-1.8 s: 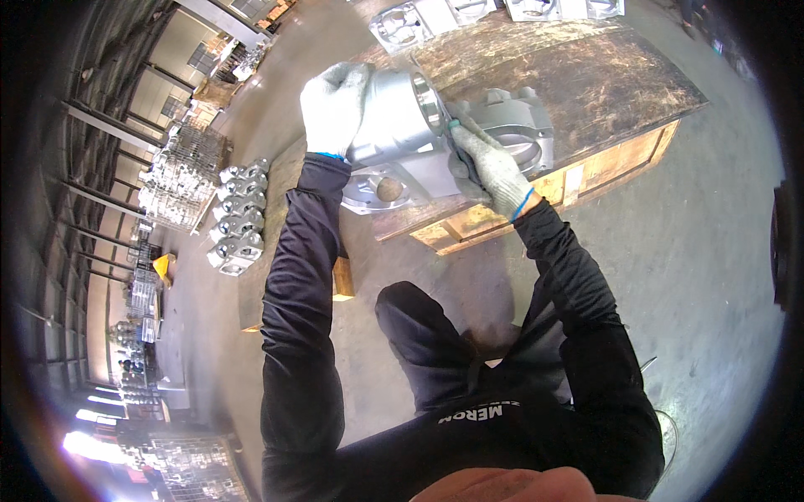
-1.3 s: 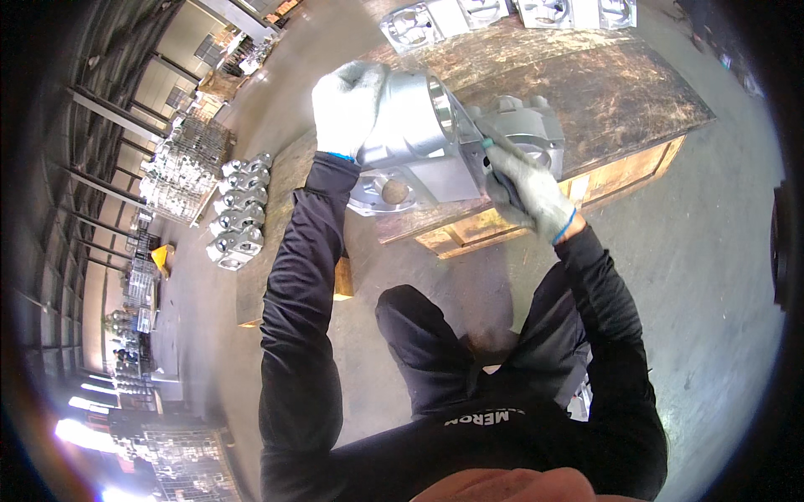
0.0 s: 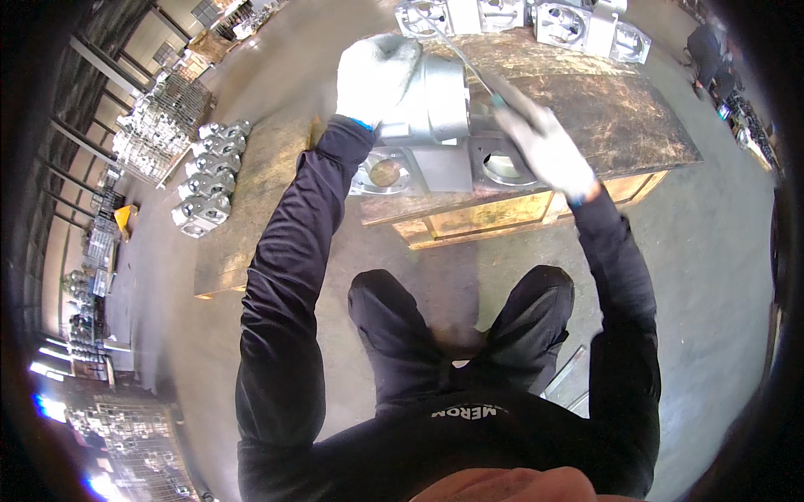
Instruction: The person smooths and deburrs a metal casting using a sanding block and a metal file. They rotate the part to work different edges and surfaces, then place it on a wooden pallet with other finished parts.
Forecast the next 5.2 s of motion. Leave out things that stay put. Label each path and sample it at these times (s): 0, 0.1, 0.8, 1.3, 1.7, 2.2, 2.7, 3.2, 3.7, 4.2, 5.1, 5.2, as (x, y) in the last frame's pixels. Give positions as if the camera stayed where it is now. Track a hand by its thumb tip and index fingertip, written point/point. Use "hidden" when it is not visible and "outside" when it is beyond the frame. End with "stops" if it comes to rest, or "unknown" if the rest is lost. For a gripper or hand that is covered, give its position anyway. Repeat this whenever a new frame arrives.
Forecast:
metal file with green and black handle: (480, 79) (493, 96) (484, 95) (459, 59) (456, 69) (464, 133) (469, 80) (466, 127) (467, 80) (482, 141) (473, 92) (462, 123)
left hand: (412, 45)/(407, 47) (409, 41)/(407, 45) (406, 38)/(396, 37) (408, 38)/(402, 39) (407, 40)/(401, 41) (409, 38)/(400, 33) (410, 39)/(404, 35) (409, 38)/(398, 29) (397, 36)/(393, 25) (408, 46)/(402, 36) unknown
right hand: (497, 119)/(487, 79) (496, 123)/(487, 81) (498, 128)/(490, 84) (499, 141)/(489, 104) (489, 153)/(487, 106) (463, 190)/(477, 147) (453, 167)/(475, 126) (459, 174)/(473, 133) (472, 168)/(479, 126) (458, 201)/(477, 166) (444, 171)/(464, 133) (446, 164)/(467, 125)

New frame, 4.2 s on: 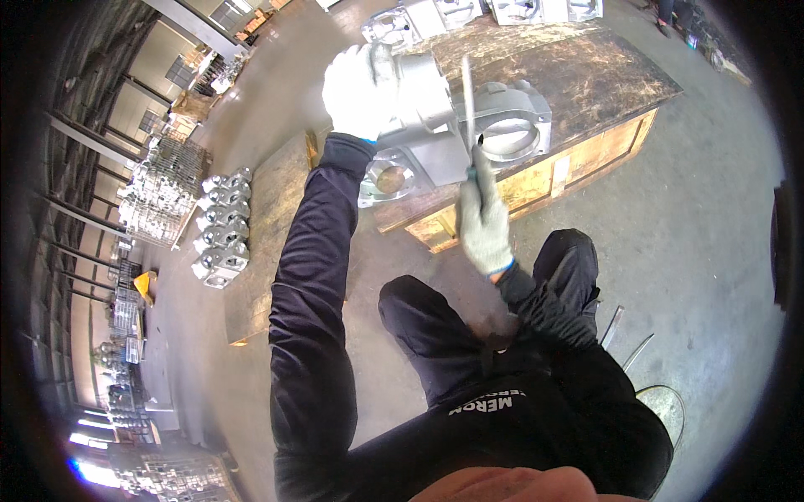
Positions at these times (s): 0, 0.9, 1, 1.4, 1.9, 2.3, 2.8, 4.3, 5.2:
silver metal casting with ring openings: (436, 127) (433, 126) (433, 126) (430, 129) (440, 133) (441, 120) (439, 127) (427, 148) (414, 181)
metal file with green and black handle: (470, 123) (449, 79) (447, 108) (445, 85) (455, 125) (456, 139) (456, 89) (441, 83) (384, 163)
right hand: (462, 183)/(472, 147) (442, 155)/(451, 118) (442, 148)/(451, 110) (440, 145)/(452, 105) (442, 172)/(454, 144) (457, 152)/(451, 137) (482, 109)/(467, 115) (515, 71)/(492, 60) (392, 129)/(394, 118)

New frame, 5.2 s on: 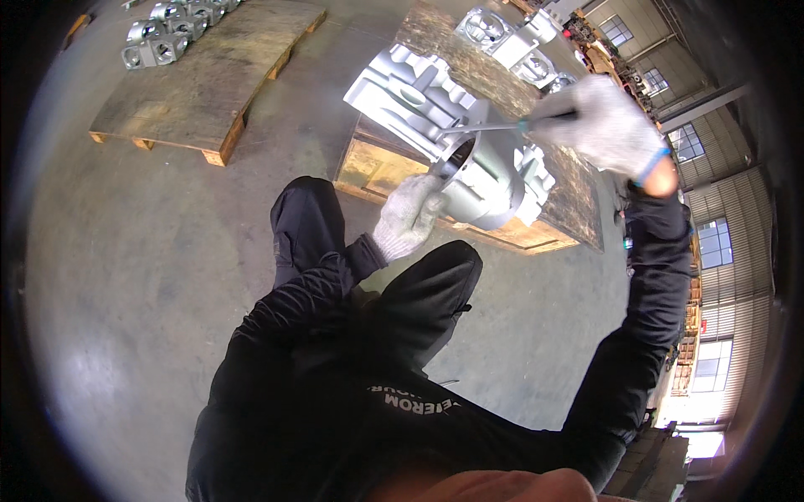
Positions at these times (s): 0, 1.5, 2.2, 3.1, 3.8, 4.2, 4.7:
silver metal casting with ring openings: (459, 141) (460, 161) (456, 154) (460, 155) (459, 158) (459, 156) (467, 147)
metal file with green and black handle: (502, 125) (508, 151) (504, 148) (519, 151) (524, 144) (511, 153) (505, 115)
left hand: (439, 200)/(437, 184) (435, 186)/(433, 166) (437, 186)/(437, 169) (441, 184)/(440, 163) (460, 164)/(459, 144) (461, 162)/(455, 140) (470, 150)/(461, 131)
right hand: (544, 127)/(540, 119) (550, 162)/(533, 138) (548, 171)/(533, 149) (557, 175)/(541, 152) (554, 177)/(543, 149) (546, 197)/(535, 166) (553, 165)/(542, 140)

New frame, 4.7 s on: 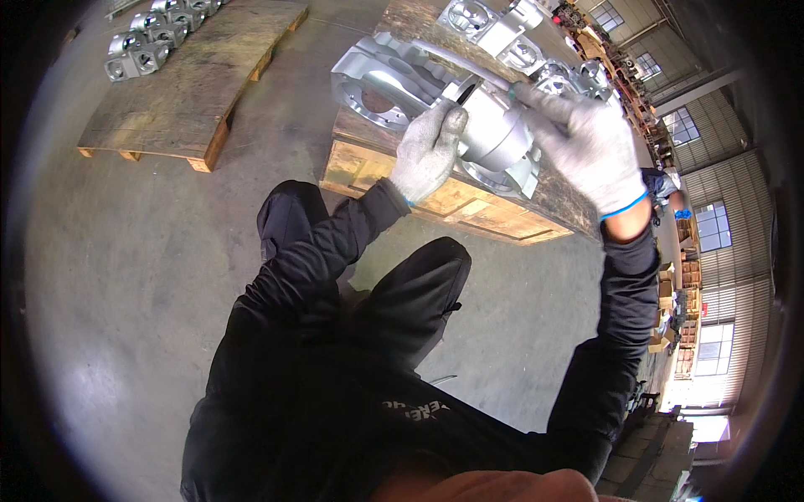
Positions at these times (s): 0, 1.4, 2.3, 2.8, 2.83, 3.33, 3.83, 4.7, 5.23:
silver metal casting with ring openings: (452, 113) (451, 82) (455, 91) (458, 92) (458, 92) (455, 98) stops
metal file with green and black handle: (490, 77) (508, 24) (496, 30) (525, 36) (526, 37) (475, 52) (507, 83) (486, 88) (496, 110)
left hand: (456, 120)/(446, 106) (493, 41)/(486, 53) (474, 71)/(463, 57) (411, 27)/(408, 21) (403, 28)/(401, 24) (365, 56)/(343, 39) (368, 70)/(350, 65) (513, 51)/(496, 9) (509, 50)/(491, 4)
right hand: (545, 124)/(531, 100) (546, 54)/(530, 33) (534, 50)/(527, 37) (552, 49)/(535, 35) (557, 52)/(540, 38) (521, 58)/(499, 46) (544, 101)/(526, 81) (529, 154)/(509, 118) (521, 163)/(504, 131)

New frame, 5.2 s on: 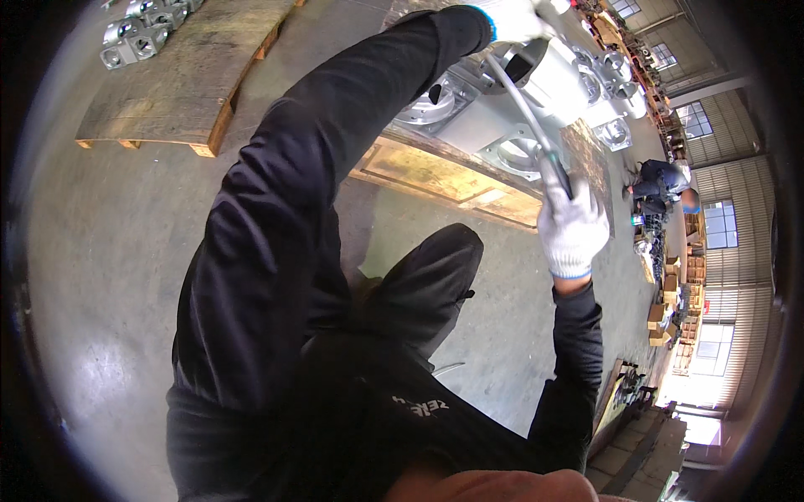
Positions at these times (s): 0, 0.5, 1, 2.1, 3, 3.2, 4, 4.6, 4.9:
silver metal casting with ring openings: (487, 107) (492, 108) (499, 129) (486, 129) (489, 119) (490, 117) (486, 113) (487, 113) (493, 112)
metal file with green and black handle: (530, 119) (515, 123) (515, 132) (498, 117) (438, 98) (431, 121) (395, 89) (427, 139) (514, 174)
left hand: (550, 52)/outside (391, 55)/(370, 33) (419, 113)/(366, 70) (385, 117)/(363, 69) (396, 121)/(373, 67) (395, 119)/(368, 68) (393, 133)/(374, 89) (372, 163)/(369, 149) (493, 133)/(502, 145)
right hand: (552, 179)/(538, 146) (535, 188)/(526, 150) (529, 207)/(523, 174) (473, 171)/(490, 147) (420, 162)/(444, 124) (421, 174)/(438, 133) (416, 164)/(410, 122) (430, 211)/(448, 174) (530, 216)/(534, 190)

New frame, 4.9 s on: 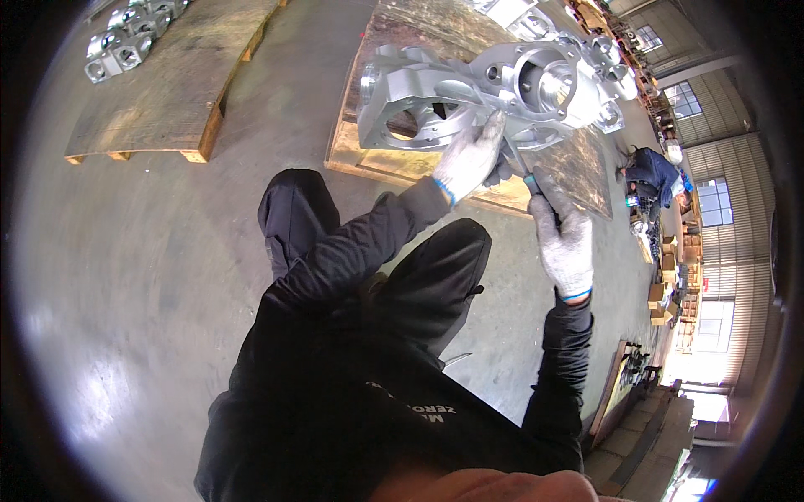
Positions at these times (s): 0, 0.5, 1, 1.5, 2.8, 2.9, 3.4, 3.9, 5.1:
silver metal casting with ring openings: (492, 98) (495, 99) (494, 95) (492, 94) (473, 99) (473, 97) (473, 100) (471, 99) (472, 90)
metal file with green and black handle: (518, 158) (545, 139) (547, 137) (512, 72) (461, 71) (476, 80) (449, 64) (430, 63) (400, 43)
left hand: (494, 118)/(503, 130) (518, 107)/(516, 127) (522, 111)/(511, 120) (494, 114)/(479, 104) (402, 110)/(418, 70) (402, 110)/(415, 71) (398, 111)/(419, 75) (398, 114)/(414, 69) (388, 122)/(378, 72)
right hand: (537, 199)/(538, 173) (575, 171)/(569, 148) (575, 169)/(571, 154) (521, 76)/(522, 72) (466, 64)/(473, 62) (470, 64)/(473, 68) (458, 58)/(464, 60) (431, 69)/(431, 62) (415, 51)/(406, 37)

